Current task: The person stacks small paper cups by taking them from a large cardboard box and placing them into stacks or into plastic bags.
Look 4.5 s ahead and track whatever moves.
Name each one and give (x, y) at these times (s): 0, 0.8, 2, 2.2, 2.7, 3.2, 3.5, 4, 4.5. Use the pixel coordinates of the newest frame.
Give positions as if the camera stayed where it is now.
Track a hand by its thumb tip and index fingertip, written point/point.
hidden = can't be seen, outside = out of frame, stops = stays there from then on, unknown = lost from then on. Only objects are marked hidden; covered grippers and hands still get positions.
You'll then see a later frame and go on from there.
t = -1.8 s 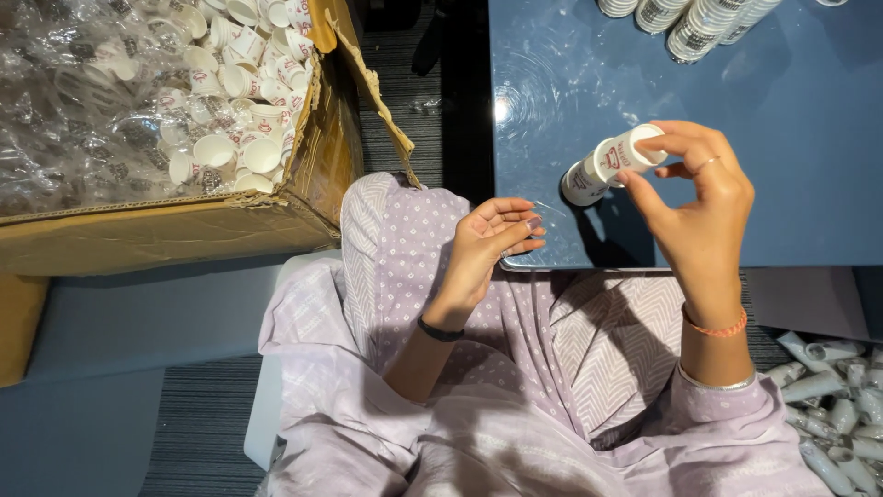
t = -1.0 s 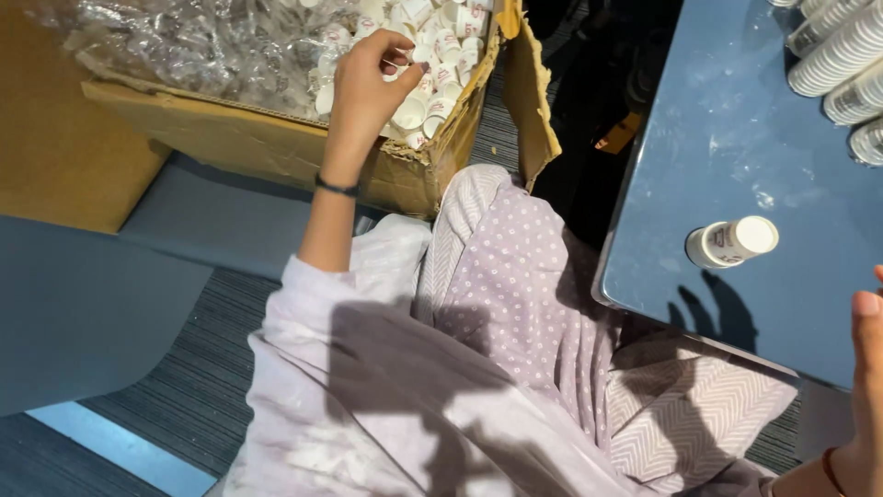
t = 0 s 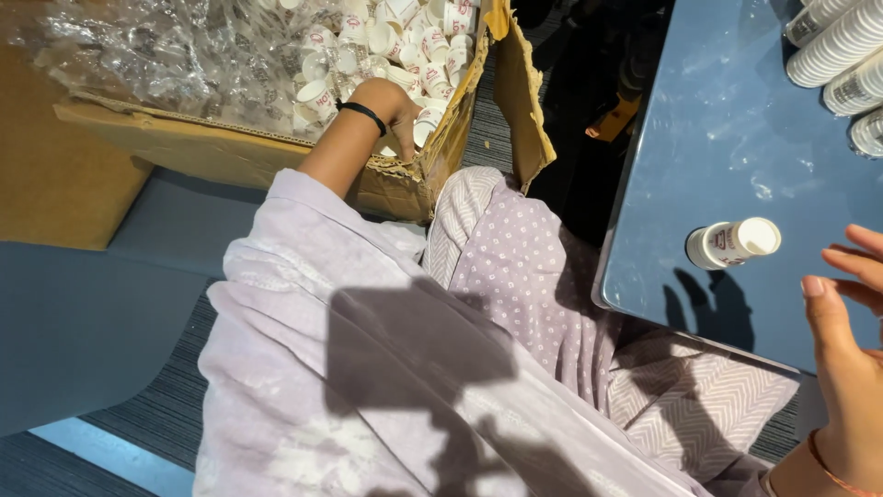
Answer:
handful of white paper cups: hidden hidden hidden (387, 123) (376, 80) (598, 167) (649, 241) (666, 324) (642, 310)
white paper cup with red print: hidden hidden hidden hidden hidden (639, 99) (689, 176) (761, 266) (787, 225)
white paper cup with red print: hidden hidden hidden hidden hidden (643, 179) (695, 251) (728, 341) (693, 307)
white paper cup with red print: hidden hidden hidden hidden hidden hidden (634, 295) (666, 369) (634, 343)
left hand: (405, 163)/(416, 114) (396, 161)/(406, 125) (398, 162)/(405, 131) (388, 140)/(396, 108) (387, 87)/(398, 46) (569, 196)/(610, 137) (621, 257)/(656, 207) (647, 329)/(684, 299) (627, 317)/(685, 267)
right hand: (814, 278)/(833, 270) (824, 290)/(838, 277) (841, 287)/(858, 275) (845, 284)/(861, 273) (846, 296)/(859, 279) (715, 294)/(748, 269) (705, 303)/(742, 286) (760, 290)/(808, 271) (779, 240)/(806, 232)

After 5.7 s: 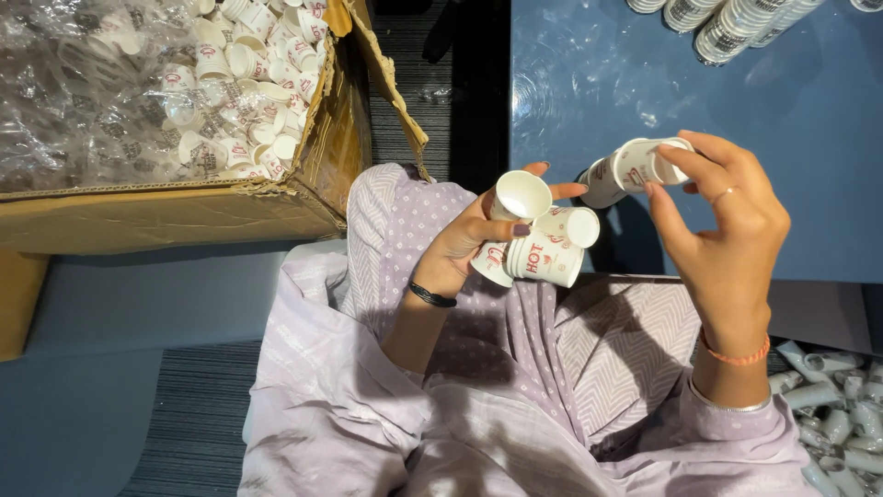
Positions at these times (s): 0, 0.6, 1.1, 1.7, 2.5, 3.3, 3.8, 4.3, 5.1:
white paper cup with red print: (653, 163) (628, 166) (628, 166) hidden hidden hidden hidden hidden hidden
white paper cup with red print: (571, 226) (578, 225) (588, 223) (656, 173) (623, 167) hidden hidden hidden hidden
white paper cup with red print: (553, 260) (554, 259) (556, 262) (551, 253) (569, 220) (667, 158) (627, 167) hidden hidden
white paper cup with red print: hidden hidden hidden hidden hidden (568, 222) (574, 228) (657, 156) (642, 162)
white paper cup with red print: hidden hidden hidden hidden hidden hidden hidden (565, 226) (712, 165)
left hand: (526, 235)/(549, 171) (517, 230)/(541, 165) (521, 231)/(543, 167) (516, 223)/(536, 165) (522, 199)/(533, 162) (523, 208)/(526, 162) (528, 211)/(529, 163) (527, 216)/(526, 164) (534, 217)/(538, 169)
right hand: (654, 177)/(672, 145) (599, 258)/(598, 229) (599, 251)/(606, 221) (648, 199)/(675, 193) (580, 244)/(588, 210) (668, 179)/(681, 159) (573, 244)/(591, 194) (649, 172)/(673, 150) (702, 183)/(740, 170)

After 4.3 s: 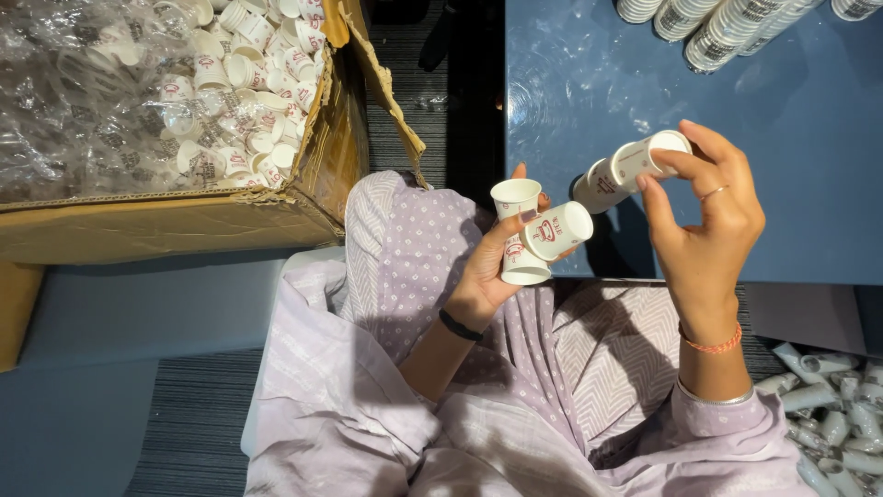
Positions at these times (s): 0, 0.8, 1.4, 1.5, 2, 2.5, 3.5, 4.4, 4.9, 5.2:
handful of white paper cups: (531, 231) (525, 238) (535, 241) (540, 244) (541, 283) (530, 262) hidden hidden hidden hidden
white paper cup with red print: (561, 229) (706, 167) (625, 162) (625, 162) (625, 162) hidden hidden hidden hidden hidden
white paper cup with red print: (516, 203) (525, 209) (540, 212) (548, 215) (583, 242) (641, 155) hidden hidden hidden hidden
left hand: (524, 219)/(522, 168) (532, 220)/(535, 173) (543, 223)/(554, 177) (548, 227)/(561, 178) (571, 254)/(587, 225) (541, 218)/(557, 208) (679, 174)/(682, 110) (307, 53)/(314, 41) (277, 107)/(284, 88) (288, 100)/(292, 94)
right hand: (643, 174)/(667, 152) (696, 185)/(733, 171) (680, 170)/(673, 145) (664, 182)/(666, 166) (593, 266)/(576, 213) (626, 176)/(670, 142) (627, 261)/(652, 232) (687, 182)/(696, 164) (686, 172)/(697, 154) (702, 186)/(708, 174)

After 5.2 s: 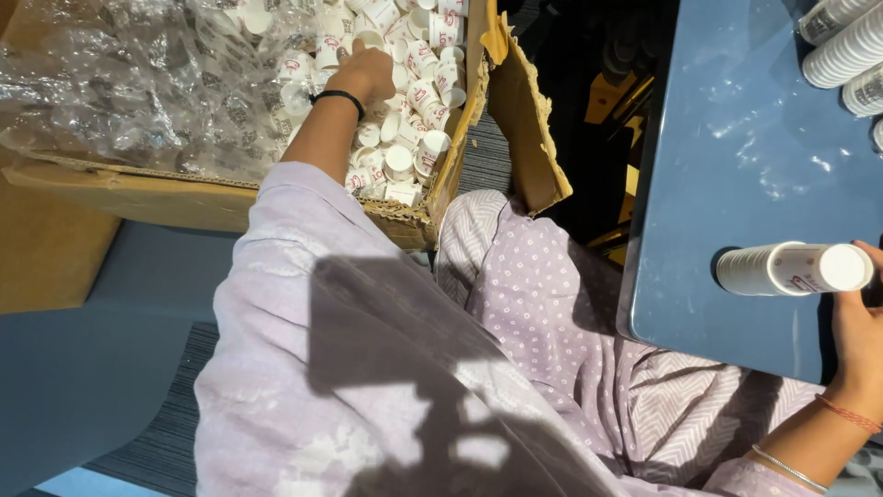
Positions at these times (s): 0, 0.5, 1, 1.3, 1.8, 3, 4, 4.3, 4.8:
handful of white paper cups: hidden hidden (409, 6) (572, 230) (659, 335) (621, 303) (621, 282) (629, 300) (641, 316)
white paper cup with red print: hidden hidden hidden (608, 268) (736, 391) (847, 272) hidden hidden hidden
white paper cup with red print: hidden hidden hidden hidden hidden (652, 328) (866, 351) outside (877, 276)
white paper cup with red print: hidden hidden hidden hidden hidden (618, 290) (631, 281) (646, 301) (783, 360)
left hand: (377, 87)/(381, 79) (386, 103)/(390, 97) (405, 38)/(399, 37) (555, 253)/(565, 237) (647, 353)/(659, 331) (623, 324)/(625, 294) (612, 314)/(634, 302) (616, 322)/(629, 313) (636, 334)/(653, 330)
right hand: (838, 275)/(850, 263) (837, 265)/(857, 250) (829, 276)/(847, 261) outside (729, 400)/(761, 400) outside (823, 354)/outside outside (747, 377)/(868, 375)

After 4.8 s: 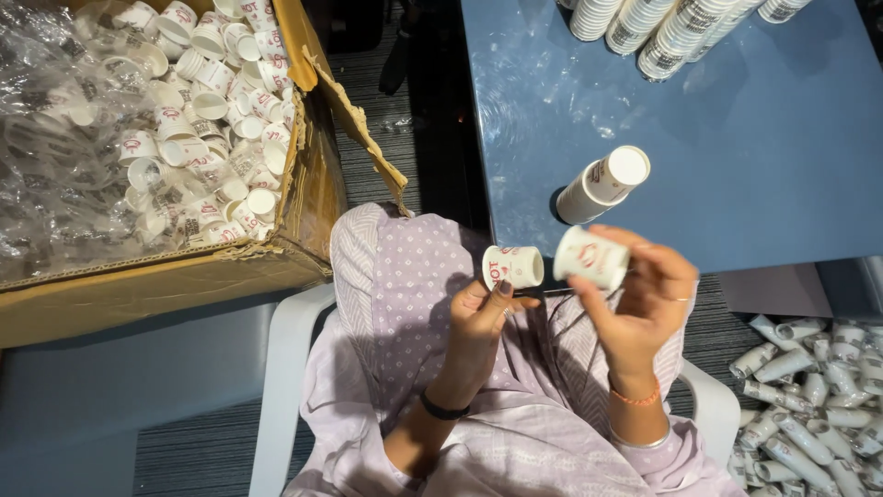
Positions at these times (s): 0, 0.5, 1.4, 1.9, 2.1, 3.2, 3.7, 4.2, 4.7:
handful of white paper cups: (512, 268) (508, 276) (602, 155) (610, 166) (606, 183) stops
white paper cup with red print: (592, 258) (629, 161) hidden hidden hidden hidden hidden hidden hidden
handful of white paper cups: hidden hidden hidden hidden hidden hidden (289, 122) (269, 115) (179, 115)
left hand: (506, 282)/(521, 275) (504, 288)/(500, 255) (597, 184)/(582, 134) (610, 195)/(599, 141) (592, 189)/(580, 134) (270, 123)/(276, 104) (300, 157)/(293, 101) (272, 127)/(260, 112) (183, 117)/(186, 109)
right hand: (573, 280)/(639, 246) (658, 193)/(711, 160) (607, 204)/(624, 182) (595, 212)/(605, 183) (595, 213)/(603, 186) (595, 225)/(599, 212) (610, 219)/(610, 212) stops

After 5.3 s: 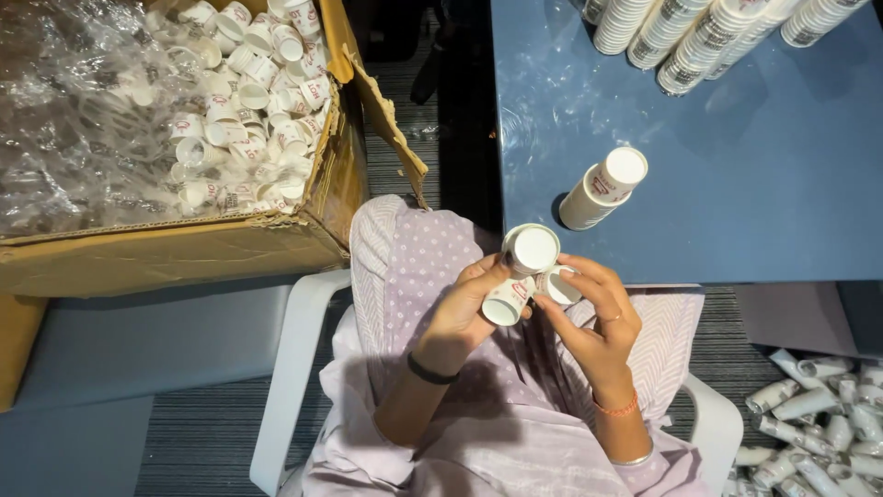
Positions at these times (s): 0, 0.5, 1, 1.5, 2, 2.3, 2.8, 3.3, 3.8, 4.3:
handful of white paper cups: (526, 273) (508, 268) (516, 280) (519, 277) (516, 275) (517, 277) (498, 284) (507, 257) (551, 171) (618, 142)
white paper cup with red print: (560, 286) (667, 163) (610, 165) hidden hidden hidden hidden hidden hidden hidden
white paper cup with red print: (531, 250) (518, 244) (531, 256) (619, 155) (618, 155) hidden hidden hidden hidden hidden
white paper cup with red print: hidden hidden hidden (532, 253) (644, 200) (630, 150) (623, 149) hidden hidden hidden
white paper cup with red print: hidden hidden hidden hidden (538, 251) (541, 253) (607, 213) (620, 153) (620, 153) hidden
left hand: (505, 262)/(524, 261) (494, 255)/(514, 252) (504, 269)/(519, 269) (503, 259)/(526, 262) (498, 263)/(520, 247) (499, 265)/(520, 252) (487, 251)/(504, 243) (479, 244)/(502, 234) (551, 185)/(529, 130) (627, 173)/(606, 117)
right hand: (536, 298)/(564, 273) (640, 169)/(678, 169) (510, 284)/(540, 246) (611, 168)/(635, 164) (603, 214)/(660, 203) (608, 163)/(649, 148) (583, 231)/(629, 209) (633, 187)/(668, 156) (629, 215)/(644, 173) (586, 224)/(624, 181)

